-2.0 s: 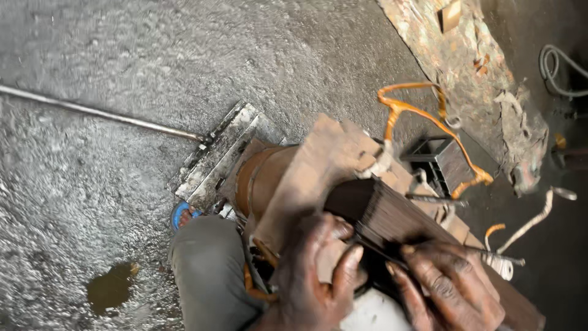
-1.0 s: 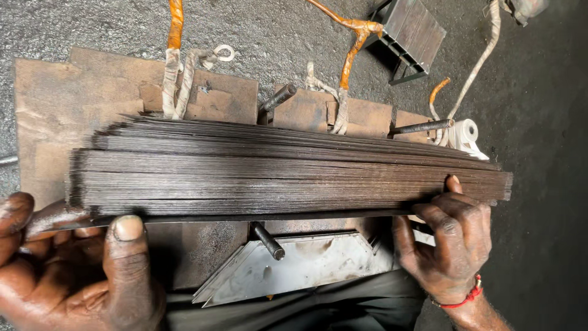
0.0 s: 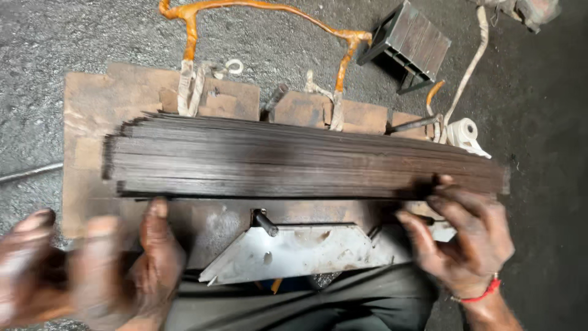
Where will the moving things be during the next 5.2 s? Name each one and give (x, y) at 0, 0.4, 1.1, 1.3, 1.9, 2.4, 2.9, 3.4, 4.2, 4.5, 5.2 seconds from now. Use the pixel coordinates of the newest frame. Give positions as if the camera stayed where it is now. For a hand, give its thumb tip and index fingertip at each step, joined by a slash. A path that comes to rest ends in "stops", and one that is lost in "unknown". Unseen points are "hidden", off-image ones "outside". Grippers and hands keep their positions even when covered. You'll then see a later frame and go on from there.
thin steel lamination sheet: (308, 199) (321, 197) (324, 195) (324, 196) (319, 197) (321, 200) (328, 203) (328, 204) (318, 199) hidden hidden
left hand: (182, 203)/(145, 195) (215, 212)/(196, 208) (223, 197)/(213, 203) (227, 198)/(209, 206) (179, 219)/(176, 208) (174, 223)/(172, 215) (199, 217)/(196, 212) (196, 217)/(190, 207) (190, 213)/(196, 202) (198, 236)/(201, 205) (308, 272)/(319, 226)
right hand: (404, 213)/(436, 205) (431, 203)/(435, 209) (423, 206)/(423, 204) (415, 208)/(417, 204) (395, 231)/(416, 211) (396, 233)/(419, 211) (406, 229)/(424, 209) (422, 224)/(427, 212) (415, 212)/(408, 209) (385, 271)/(396, 247) (368, 269)/(359, 236)

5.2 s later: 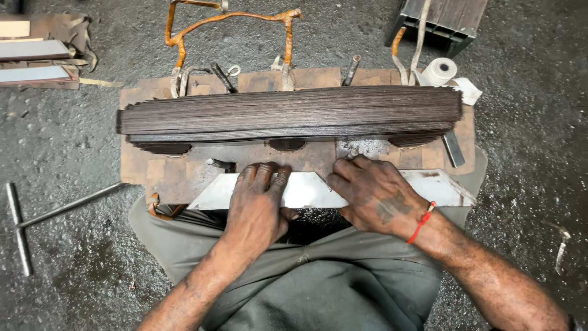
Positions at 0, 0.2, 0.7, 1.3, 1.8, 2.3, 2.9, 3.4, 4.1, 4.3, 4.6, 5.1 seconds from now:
thin steel lamination sheet: (326, 194) (322, 192) (306, 176) (304, 148) (281, 160) (280, 163) (294, 147) (298, 150) (307, 140) (320, 144) (313, 149) (320, 164)
left hand: (285, 212)/(285, 169) (286, 213)/(284, 170) (242, 182)/(244, 162) (353, 187)/(362, 152) (378, 177)/(383, 151) (382, 174)/(385, 156) (416, 159)/(427, 128) (425, 162)/(436, 131) (334, 153)/(337, 128) (276, 149)/(279, 134) (261, 149)/(259, 134) (263, 145)/(260, 143)
right hand: (348, 213)/(330, 179) (346, 209)/(330, 180) (471, 198)/(463, 180) (430, 171)/(440, 168) (435, 159)/(457, 151) (436, 161)/(459, 154) (434, 156)/(453, 147) (440, 159)/(453, 145) (463, 145)/(479, 144) (459, 151)/(465, 147) (440, 159)/(440, 157) (444, 182)/(444, 184)

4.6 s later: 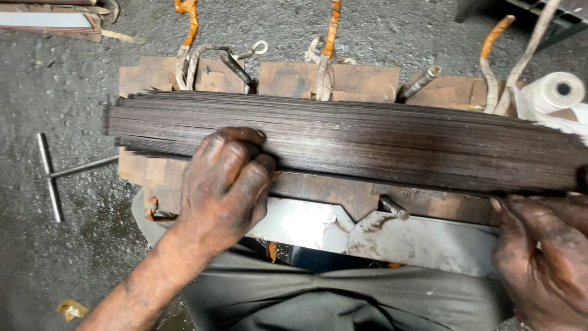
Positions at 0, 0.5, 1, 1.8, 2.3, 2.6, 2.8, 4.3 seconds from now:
thin steel lamination sheet: (340, 180) (346, 188) (331, 175) (315, 169) (315, 166) (312, 163) (311, 162) hidden
thin steel lamination sheet: (354, 239) (354, 239) (354, 239) (354, 239) (354, 239) (354, 239) (354, 239) (345, 228)
left hand: (271, 177)/(269, 164) (275, 171)/(270, 174) (255, 177)/(272, 157) (225, 174)/(225, 164) (220, 169)/(217, 162) (218, 170)/(220, 164) (205, 169)/(208, 162) (331, 260)/(368, 216)
right hand: (513, 219)/(514, 214) (502, 228)/(501, 230) (490, 213)/(509, 210) (462, 195)/(480, 197) (456, 189)/(474, 185) (459, 191)/(471, 194) (476, 194)/(475, 197) (393, 273)/(383, 230)

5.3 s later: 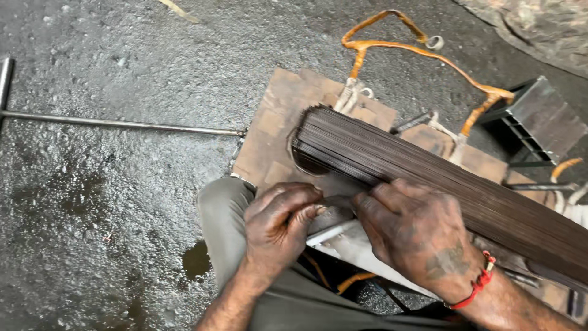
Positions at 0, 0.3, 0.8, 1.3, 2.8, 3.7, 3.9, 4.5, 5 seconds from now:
thin steel lamination sheet: (450, 262) (432, 236) (433, 209) (428, 202) (428, 200) (419, 215) (442, 225) (427, 218) (419, 217)
left hand: (319, 203)/(312, 192) (317, 179)/(275, 149) (304, 182)/(261, 161) (306, 179)/(271, 157) (306, 175)/(290, 142) (279, 169)/(266, 144) (279, 162)/(270, 150) (301, 174)/(265, 148) (303, 182)/(265, 161)
right hand: (364, 216)/(363, 201) (357, 196)/(364, 177) (348, 187)/(357, 165) (344, 194)/(346, 173) (331, 176)/(326, 157) (455, 238)/(467, 227) (473, 251)/(492, 246) (492, 248)/(516, 251) (476, 244)/(497, 249)

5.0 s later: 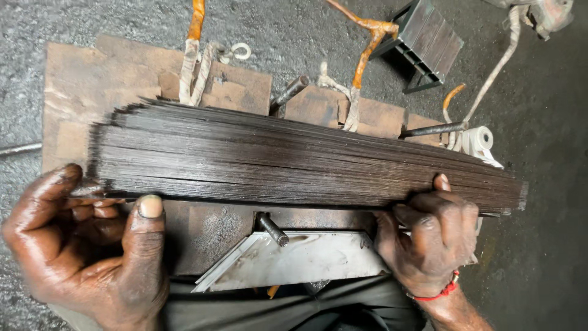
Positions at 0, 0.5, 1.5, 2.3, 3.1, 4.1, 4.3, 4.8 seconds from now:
thin steel lamination sheet: (317, 206) (335, 204) (332, 203) (343, 196) hidden hidden hidden hidden
thin steel lamination sheet: (349, 256) (349, 256) (349, 256) (349, 256) (357, 248) (376, 211) (349, 208) (335, 211)
left hand: (158, 207)/(78, 199) (193, 216)/(193, 210) (224, 207)/(208, 211) (252, 195)/(223, 207) (309, 272)/(331, 225) (314, 232)/(321, 203) (415, 256)/(422, 226) (458, 250)/(473, 218)
right hand: (383, 206)/(401, 210) (445, 207)/(456, 212) (431, 218)/(437, 227) (428, 215)/(434, 221) (373, 266)/(367, 230) (475, 235)/(477, 229) (459, 237)/(473, 234) (443, 221)/(457, 218)

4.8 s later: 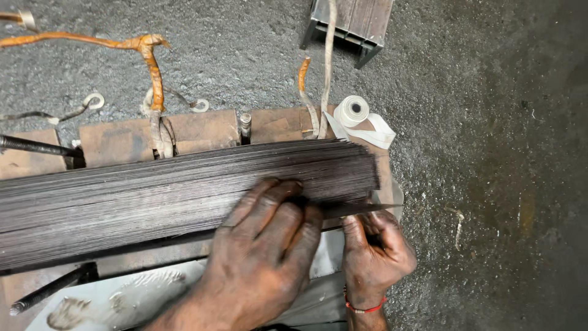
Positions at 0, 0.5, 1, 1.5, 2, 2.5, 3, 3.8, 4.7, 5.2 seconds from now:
thin steel lamination sheet: (165, 243) (166, 243) (167, 241) (174, 245) (181, 243) (169, 238) (212, 230) (210, 231) (186, 226) (186, 227)
left hand: (303, 256)/(310, 214) (325, 246)/(329, 209) (332, 252)/(337, 209) (335, 257)/(339, 210) (334, 257)/(341, 211) (334, 239)/(341, 199) (152, 266)/(149, 242) (121, 254)/(117, 250) (103, 271)/(114, 248) (113, 263)/(95, 267)
right hand: (349, 211)/(365, 203) (352, 209)/(369, 194) (357, 212)/(371, 201) (361, 216)/(379, 198) (356, 215)/(374, 202) (359, 207)/(369, 206) (373, 213)/(376, 213) (331, 210)/(336, 203) (322, 204)/(329, 196) (321, 209)/(330, 205)

